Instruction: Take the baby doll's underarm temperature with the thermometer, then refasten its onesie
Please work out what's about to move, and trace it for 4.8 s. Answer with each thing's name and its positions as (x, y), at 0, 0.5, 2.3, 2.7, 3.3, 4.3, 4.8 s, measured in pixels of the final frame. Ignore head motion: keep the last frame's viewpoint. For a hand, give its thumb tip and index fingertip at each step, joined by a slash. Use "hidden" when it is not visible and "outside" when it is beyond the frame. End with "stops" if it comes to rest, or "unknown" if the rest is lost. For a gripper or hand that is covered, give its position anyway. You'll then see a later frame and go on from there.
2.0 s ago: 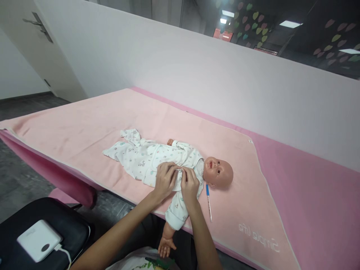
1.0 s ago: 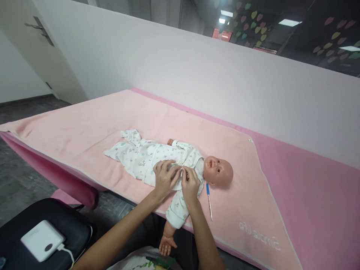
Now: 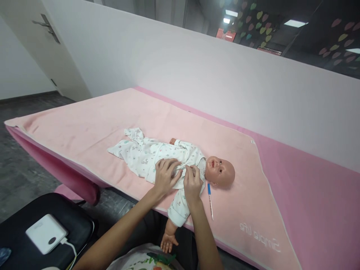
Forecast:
left hand: (179, 171)/(181, 165) (161, 165)/(166, 163) unknown
right hand: (189, 171)/(185, 167) (170, 168)/(170, 163) (174, 173)/(169, 172) (173, 174)/(169, 173) (172, 171)/(170, 166) stops

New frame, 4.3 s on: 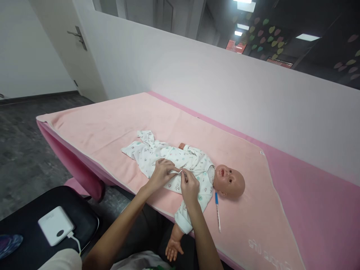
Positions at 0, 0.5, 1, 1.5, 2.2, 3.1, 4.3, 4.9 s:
left hand: (178, 172)/(180, 172) (175, 172)/(181, 173) (176, 172)/(182, 172) (173, 173)/(178, 176) (176, 169)/(177, 173) (167, 167)/(169, 162) (157, 163)/(159, 162) (159, 163)/(159, 162)
right hand: (184, 172)/(180, 170) (184, 174)/(180, 170) (183, 174)/(180, 171) (183, 174)/(180, 171) (184, 175)/(181, 173) (209, 174)/(206, 171) (222, 227)/(221, 225) (227, 203)/(226, 203)

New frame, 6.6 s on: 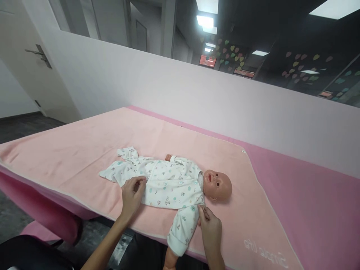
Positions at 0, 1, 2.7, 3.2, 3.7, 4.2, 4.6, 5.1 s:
thermometer with blue cap: (204, 213) (201, 217) hidden outside outside (201, 261) (213, 246) (213, 228)
left hand: (145, 182)/(146, 181) (144, 181)/(146, 181) (142, 184)/(144, 183) (141, 185)/(143, 183) (141, 185)/(143, 183) (142, 188)/(144, 186) (143, 188)/(144, 187) (181, 192)/(184, 186)
right hand: (200, 207)/(198, 215) (214, 201)/(216, 201) (193, 239)/(190, 218) outside/(215, 264) outside (195, 269)/(187, 242) (201, 228)/(192, 229) (206, 226)/(207, 217)

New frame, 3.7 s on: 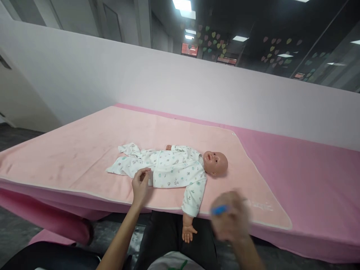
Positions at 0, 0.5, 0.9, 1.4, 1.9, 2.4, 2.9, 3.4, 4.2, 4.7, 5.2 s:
thermometer with blue cap: (231, 208) (212, 200) (217, 200) (215, 195) (211, 190) stops
left hand: (149, 172)/(150, 171) (151, 175)/(151, 174) (151, 175)/(152, 174) (186, 171)/(187, 167) (198, 164)/(198, 162) (196, 167)/(201, 165) (196, 166)/(199, 164) (195, 167)/(197, 166) (185, 167)/(187, 166) (183, 167)/(185, 167) (185, 170)/(184, 168)
right hand: (222, 201)/(205, 213) (209, 207)/(200, 196) (207, 191)/(200, 194) (210, 194)/(209, 189) (208, 194)/(208, 184) (208, 194)/(207, 184) (208, 185)/(210, 174) (198, 167)/(196, 162) (198, 169)/(195, 165) stops

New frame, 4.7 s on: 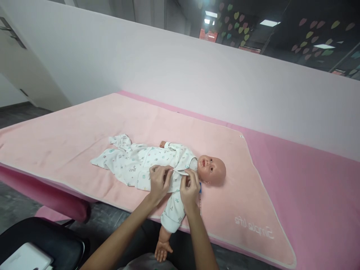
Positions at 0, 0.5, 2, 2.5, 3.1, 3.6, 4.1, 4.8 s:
left hand: (170, 171)/(173, 171) (171, 176)/(171, 172) (157, 174)/(159, 168) (153, 173)/(156, 172) (152, 171)/(155, 170) (153, 172)/(157, 172) (155, 173)/(158, 174) (176, 162)/(180, 161)
right hand: (187, 176)/(184, 171) (187, 176)/(184, 173) (191, 175)/(187, 175) (183, 176)/(182, 168) (159, 174)/(156, 171) (160, 173)/(156, 172) (162, 173)/(159, 170) (203, 212)/(202, 210)

